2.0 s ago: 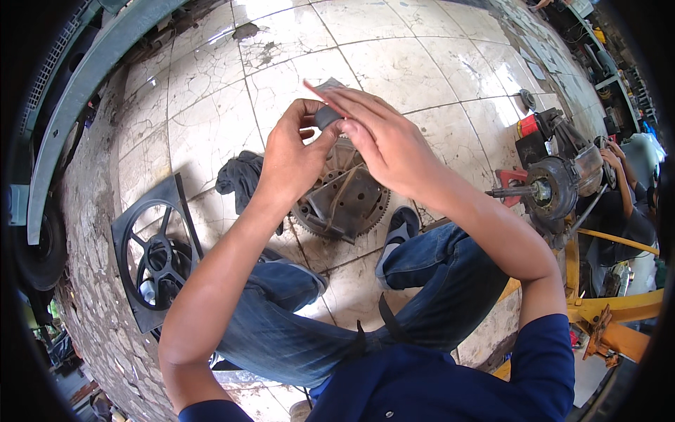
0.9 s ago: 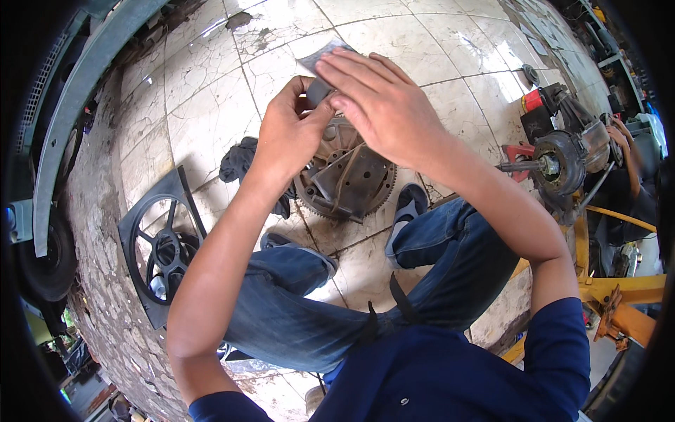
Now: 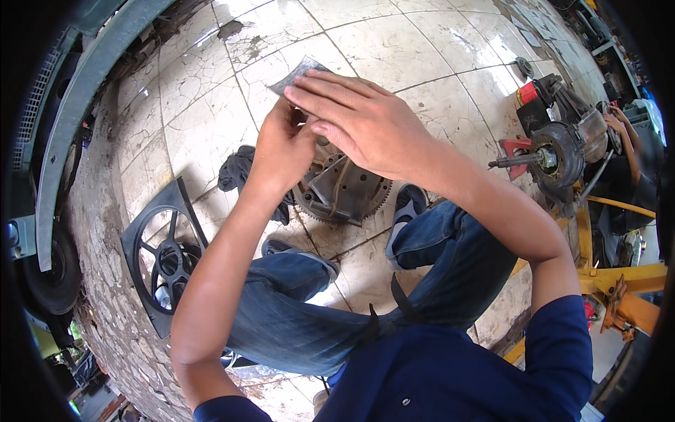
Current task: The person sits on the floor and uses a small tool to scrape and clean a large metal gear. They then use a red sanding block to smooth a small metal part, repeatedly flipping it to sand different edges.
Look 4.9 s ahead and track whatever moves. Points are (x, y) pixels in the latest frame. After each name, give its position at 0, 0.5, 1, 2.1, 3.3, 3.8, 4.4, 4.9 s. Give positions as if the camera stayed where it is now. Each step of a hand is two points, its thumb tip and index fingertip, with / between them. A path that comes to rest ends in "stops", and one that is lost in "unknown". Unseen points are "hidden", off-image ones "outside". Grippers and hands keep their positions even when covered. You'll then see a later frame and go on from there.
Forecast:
dark grey cylindrical bushing: (312, 100) (311, 109) hidden (319, 91) (314, 100) (314, 80) (332, 84) (324, 86)
red sandpaper with grey backing: (298, 80) (308, 76) (295, 89) (320, 64) (299, 65) (302, 51) (343, 37) (311, 54)
left hand: (320, 111)/(311, 95) (323, 108)/(319, 99) (326, 120)/(323, 111) (330, 113)/(317, 99) (319, 109)/(320, 94) (318, 98)/(323, 90) (328, 108)/(337, 81) (327, 107)/(323, 89)
right hand: (312, 128)/(293, 92) (319, 118)/(303, 79) (321, 137)/(298, 101) (343, 94)/(331, 62) (334, 111)/(307, 75) (343, 94)/(321, 58) (371, 66)/(354, 43) (346, 99)/(319, 62)

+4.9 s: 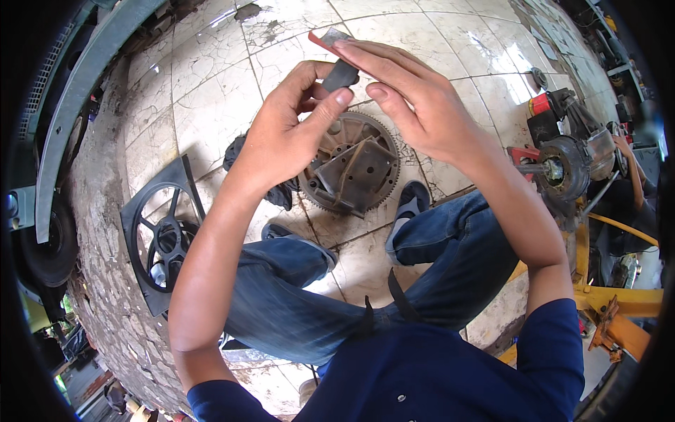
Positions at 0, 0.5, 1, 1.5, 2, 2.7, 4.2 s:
dark grey cylindrical bushing: (341, 76) (322, 73) hidden hidden hidden hidden hidden
red sandpaper with grey backing: (332, 42) (331, 59) (314, 52) (346, 90) (376, 107) (372, 108) (364, 107)
left hand: (343, 97)/(340, 79) (330, 83)/(320, 68) (326, 85)/(322, 69) (345, 116)/(340, 113) (384, 143)/(373, 131) (368, 133)/(368, 131) (370, 135)/(367, 127)
right hand: (363, 90)/(340, 51) (334, 82)/(326, 52) (318, 80)/(320, 50) (339, 119)/(333, 91) (358, 141)/(357, 118) (365, 137)/(355, 119) (357, 135)/(353, 118)

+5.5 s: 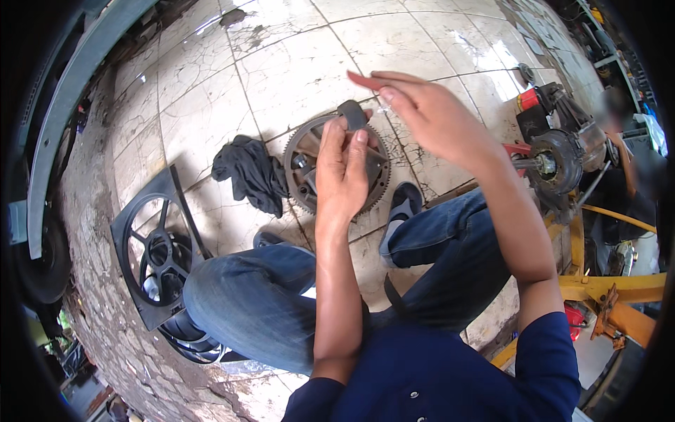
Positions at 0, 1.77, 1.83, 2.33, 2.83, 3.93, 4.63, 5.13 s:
dark grey cylindrical bushing: (352, 115) hidden hidden hidden hidden (399, 38) (385, 69) (378, 57)
red sandpaper with grey backing: (366, 81) (335, 96) (338, 95) (295, 98) outside (395, 5) (388, 36) (404, 63)
left hand: (363, 131)/(365, 117) (349, 133)/(347, 118) (347, 132)/(350, 116) (272, 125)/(292, 97) (319, 15)/(340, 17) (386, 57)/(401, 19) (388, 67)/(379, 64) (392, 80)/(366, 49)
right hand: (385, 92)/(372, 85) (354, 132)/(339, 100) (353, 130)/(338, 97) (314, 140)/(296, 97) (364, 71)/(369, 2) (429, 24)/(376, 7) (411, 73)/(389, 29) (432, 66)/(390, 54)

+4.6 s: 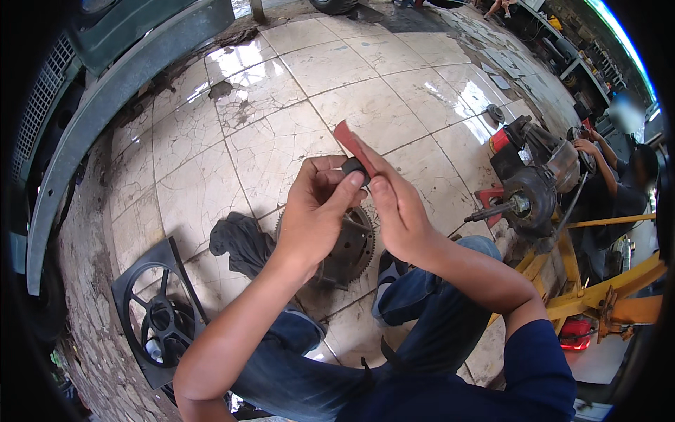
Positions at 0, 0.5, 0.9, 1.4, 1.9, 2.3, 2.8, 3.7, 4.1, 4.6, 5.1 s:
dark grey cylindrical bushing: (355, 171) (349, 162) (356, 169) (348, 163) (343, 172) (354, 195) (343, 182) (334, 179) (339, 182) (338, 181) (334, 169)
red sandpaper with grey backing: (354, 148) (371, 166) (361, 155) (369, 168) (364, 175) (354, 169) (354, 165) (347, 166) (347, 161) (345, 161) (342, 151)
left hand: (357, 171)/(350, 166) (361, 181)/(339, 156) (346, 155)/(353, 177) (355, 181)/(336, 152) (349, 191)/(336, 160) (349, 208)/(343, 176) (344, 202)/(334, 167) (332, 199)/(323, 163) (334, 200)/(327, 164) (341, 201)/(328, 165) (343, 188)/(325, 156)
right hand: (375, 180)/(356, 138) (393, 168)/(359, 156) (375, 184)/(356, 144) (387, 172)/(355, 157) (382, 169)/(345, 163) (380, 172)/(342, 161) (376, 172)/(340, 160) (368, 181)/(341, 159) (367, 181)/(342, 157) (363, 187)/(341, 161) (354, 200)/(348, 152)

